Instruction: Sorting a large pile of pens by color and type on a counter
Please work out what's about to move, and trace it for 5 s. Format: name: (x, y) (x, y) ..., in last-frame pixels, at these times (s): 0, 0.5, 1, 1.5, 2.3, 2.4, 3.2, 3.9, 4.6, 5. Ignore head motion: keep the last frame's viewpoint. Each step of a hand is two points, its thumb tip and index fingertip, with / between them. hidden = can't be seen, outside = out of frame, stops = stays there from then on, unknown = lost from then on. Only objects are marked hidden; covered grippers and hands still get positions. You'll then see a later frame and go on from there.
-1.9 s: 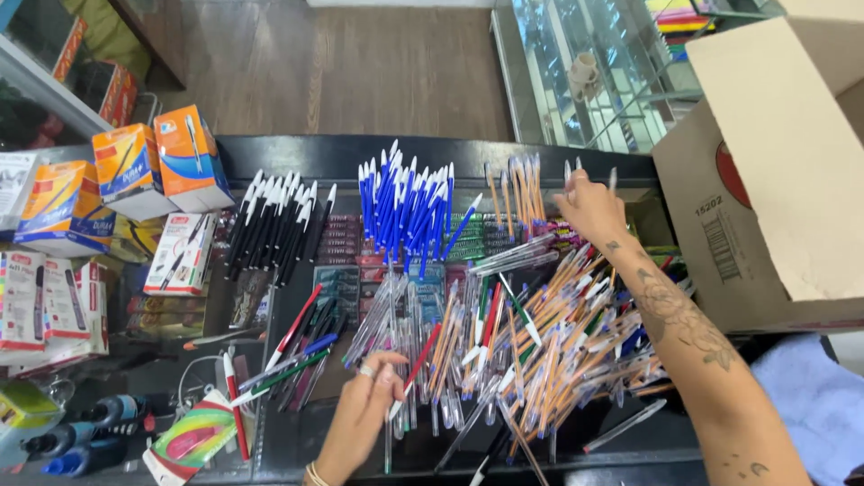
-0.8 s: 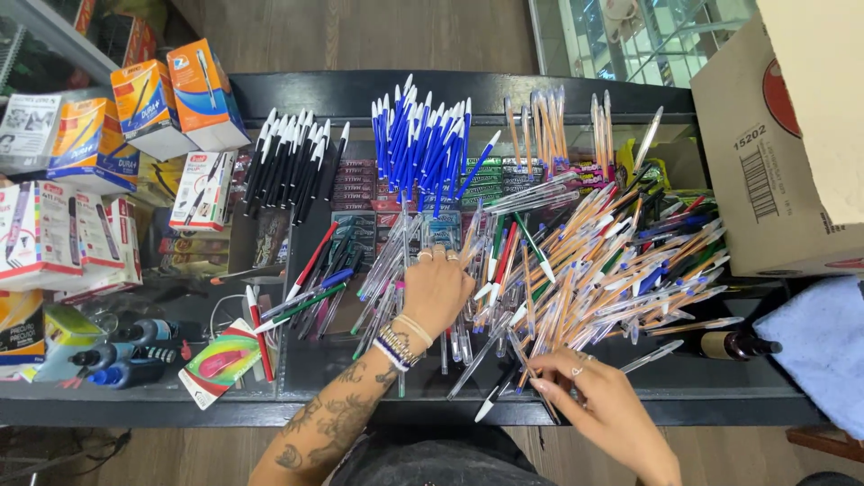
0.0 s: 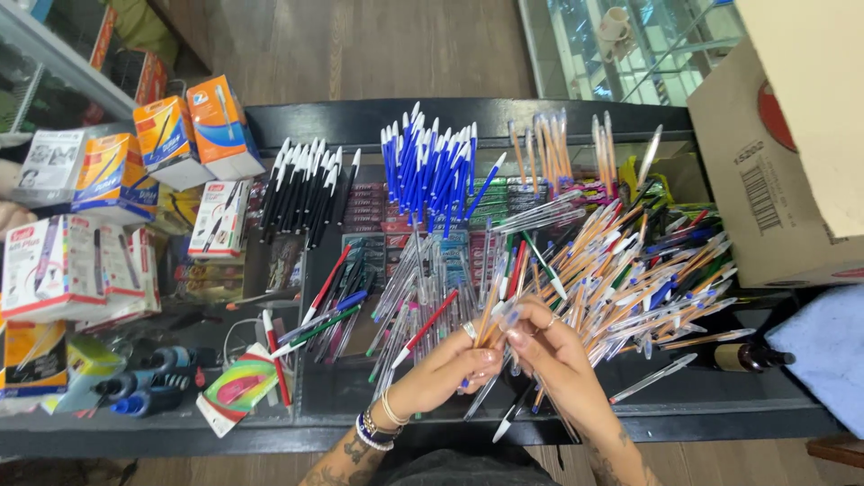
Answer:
orange pen with clear cap: (648, 159) (648, 159) (637, 146) (629, 138) (641, 143) (643, 146) hidden hidden hidden hidden
few orange pens: (603, 151) (603, 151) (603, 151) (609, 134) (629, 133) (628, 137) (635, 146) stops
orange pen with blue end: (482, 335) (507, 318) (485, 322) (485, 268) (514, 143) (510, 142) hidden hidden hidden hidden
orange pen with clear cap: (528, 351) (620, 229) (633, 147) hidden hidden hidden hidden hidden hidden hidden
left hand: (497, 354)/(491, 362) (513, 350)/(508, 364) (479, 362)/(484, 336) (488, 298)/(471, 250) (550, 178)/(529, 133) (550, 177)/(531, 134) (374, 306)/(388, 285) (215, 392)/(252, 372) (286, 371)/(268, 371) (307, 350)/(291, 326)
right hand: (515, 336)/(502, 321) (642, 207)/(613, 231) (631, 106)/(636, 134) (600, 146)/(636, 125) (569, 153)/(586, 122) (567, 160)/(579, 129) (535, 260)/(526, 255) (470, 420)/(447, 398) (443, 402)/(468, 335) (529, 412)/(552, 373)

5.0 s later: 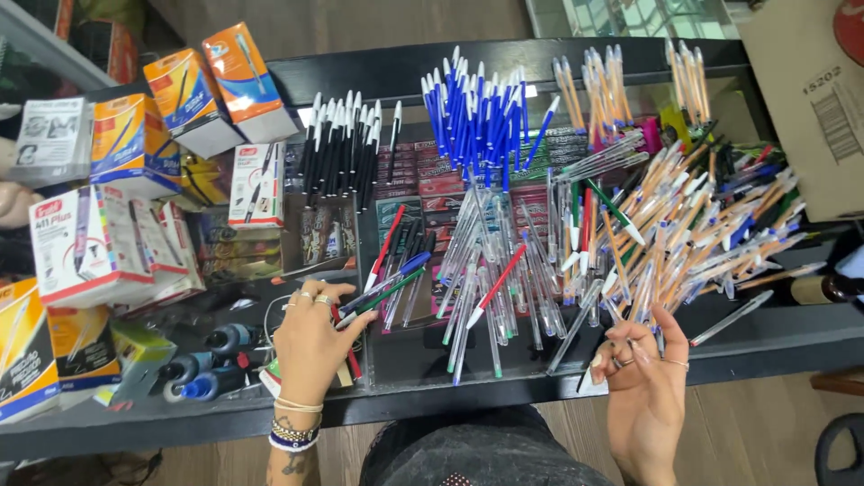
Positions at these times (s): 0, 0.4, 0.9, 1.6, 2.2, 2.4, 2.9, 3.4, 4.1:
orange pen with clear cap: hidden hidden hidden (589, 201) (591, 220) (594, 213) (670, 85) (690, 78) (690, 78)
orange pen with blue end: (616, 257) (616, 257) (616, 257) (616, 257) (618, 248) (655, 250) (769, 375) (790, 316) (582, 85)
left hand: (373, 314)/(352, 291) (380, 312)/(349, 329) (510, 313)/(509, 300) (587, 245)/(566, 237) (558, 257)/(554, 258) (581, 243)/(584, 250) (678, 87)/(668, 129) (788, 327)/(764, 329) (590, 80)/(575, 104)
right hand: (638, 353)/(654, 312) (654, 361)/(680, 324) (721, 387)/(749, 393) (728, 353)/(735, 338) (624, 274)/(641, 276) (677, 272)/(679, 276) (791, 381)/(793, 371) (794, 304)/(780, 307) (794, 359)/(790, 349)

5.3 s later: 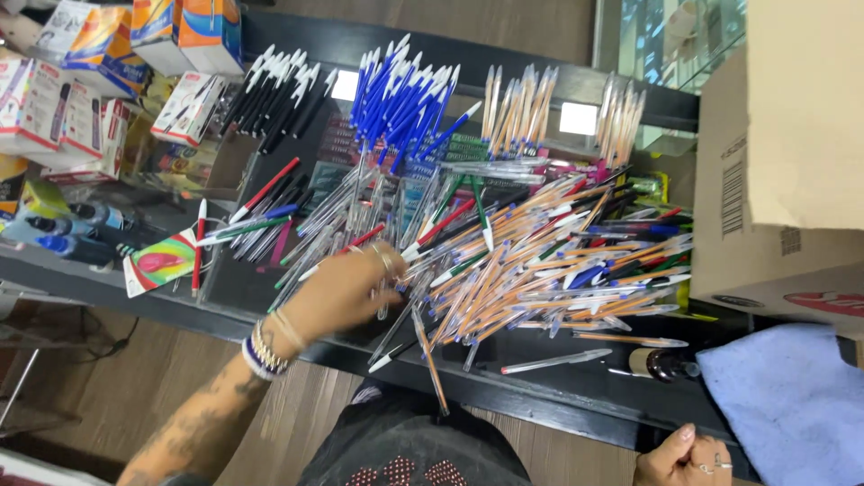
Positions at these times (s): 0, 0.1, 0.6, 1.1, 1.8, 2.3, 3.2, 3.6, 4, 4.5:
orange pen with dark end: (431, 362) (431, 365) (432, 362) (599, 124) (591, 128) (591, 128) (591, 128) (591, 128) (591, 128) hidden
orange pen with clear cap: hidden hidden hidden hidden hidden hidden (477, 277) (476, 274) (480, 275) (599, 84)
left hand: (397, 302)/(399, 277) (402, 340)/(425, 324) (415, 320)/(418, 322) (581, 107)/(605, 119) (444, 310)/(422, 315) (442, 289)/(425, 301) (473, 296)/(450, 306) (470, 284)/(459, 291) (486, 297)/(462, 296) (604, 112)/(586, 120)
right hand: (697, 429)/(677, 465) (695, 428)/(677, 459) (695, 427)/(678, 455) (688, 426)/(672, 444) (688, 426)/(673, 441) (688, 422)/(673, 444) (686, 424)/(671, 440) (685, 425)/(670, 437) (688, 425)/(669, 437) (691, 429)/(668, 428)

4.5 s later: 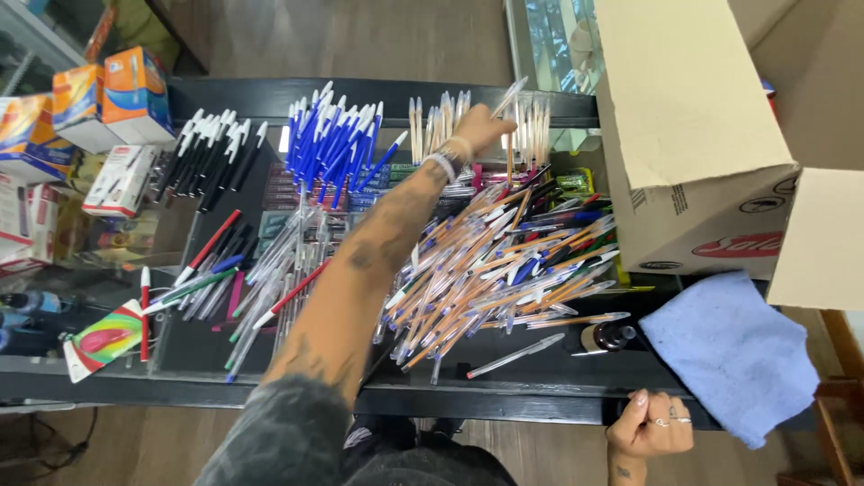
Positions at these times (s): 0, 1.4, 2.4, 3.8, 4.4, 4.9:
bunch of orange pens with blue ends: hidden (432, 301) (414, 330) (421, 313) (417, 306) (388, 310)
bunch of orange pens: hidden hidden hidden (512, 350) (497, 348) (466, 327)
left hand: (515, 125)/(502, 135) (417, 293)/(428, 301) (411, 297)/(421, 307) (422, 322)/(392, 326) (424, 313)/(441, 296) (400, 324)/(396, 343)
right hand: (649, 395)/(633, 400) (648, 398)/(633, 403) (581, 393)/(577, 408) (502, 394)/(500, 394) (488, 371)/(479, 358) (438, 337)/(458, 353)

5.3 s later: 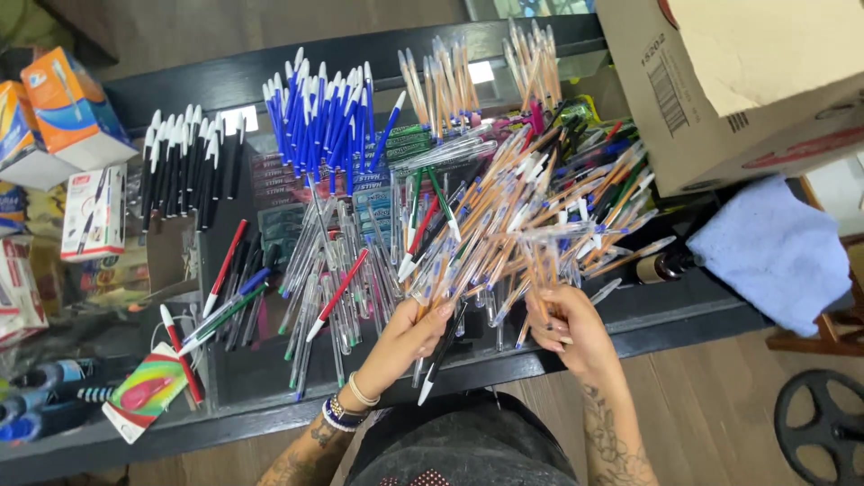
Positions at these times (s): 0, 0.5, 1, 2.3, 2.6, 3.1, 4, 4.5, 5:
bunch of orange pens with blue ends: (435, 290) (429, 286) (386, 291) (438, 66) (437, 80) stops
bunch of orange pens: (543, 270) (531, 291) (581, 59) stops
small bunch of orange pens: hidden hidden hidden hidden hidden (510, 145) (576, 236) (579, 269) (574, 270)
orange pen with blue end: hidden hidden hidden hidden hidden hidden (648, 225) (656, 253) (771, 248)
left hand: (449, 304)/(441, 324) (438, 269)/(447, 279) (395, 280)/(394, 310) (455, 69)/(427, 68) (514, 156)/(489, 156) (516, 158)/(492, 167) (589, 255)/(601, 273) (607, 278)/(593, 306) (602, 286)/(610, 305)
right hand: (537, 288)/(546, 313) (525, 319)/(523, 330) (574, 81)/(581, 101) (678, 346)/(692, 317) (711, 296)/(728, 286) (704, 292)/(721, 282) (672, 269)/(652, 229) (647, 229)/(605, 227) (836, 211)/(798, 196)

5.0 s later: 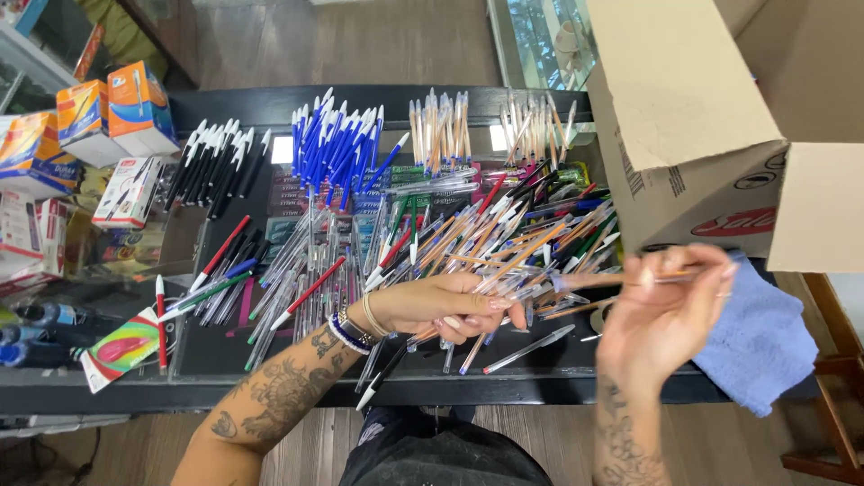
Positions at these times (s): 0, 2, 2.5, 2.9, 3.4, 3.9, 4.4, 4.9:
small dark bottle: (616, 313) (616, 313) (616, 313) (616, 313) (616, 313) (631, 315) (650, 318) (651, 318)
small bunch of orange pens: (493, 294) (514, 115) (517, 122) stops
orange pen with blue end: (624, 279) hidden (499, 259) (425, 116) (423, 122) (421, 129) stops
orange pens with clear caps: hidden hidden hidden hidden hidden (598, 210) (602, 207) (574, 223)
left hand: (506, 307)/(518, 330) (521, 111)/(523, 94) (525, 334)/(503, 351) (425, 131)/(414, 124) (427, 124)/(409, 132) (590, 224)/(570, 218) (589, 219)/(578, 213) (544, 244)/(541, 235)
right hand: (707, 266)/(681, 250) (551, 400)/(544, 383) (552, 304)/(549, 251) (618, 418)/(636, 372) (630, 388)/(665, 370) (605, 309)/(632, 297) (619, 309)/(659, 299) (618, 309)/(694, 301)

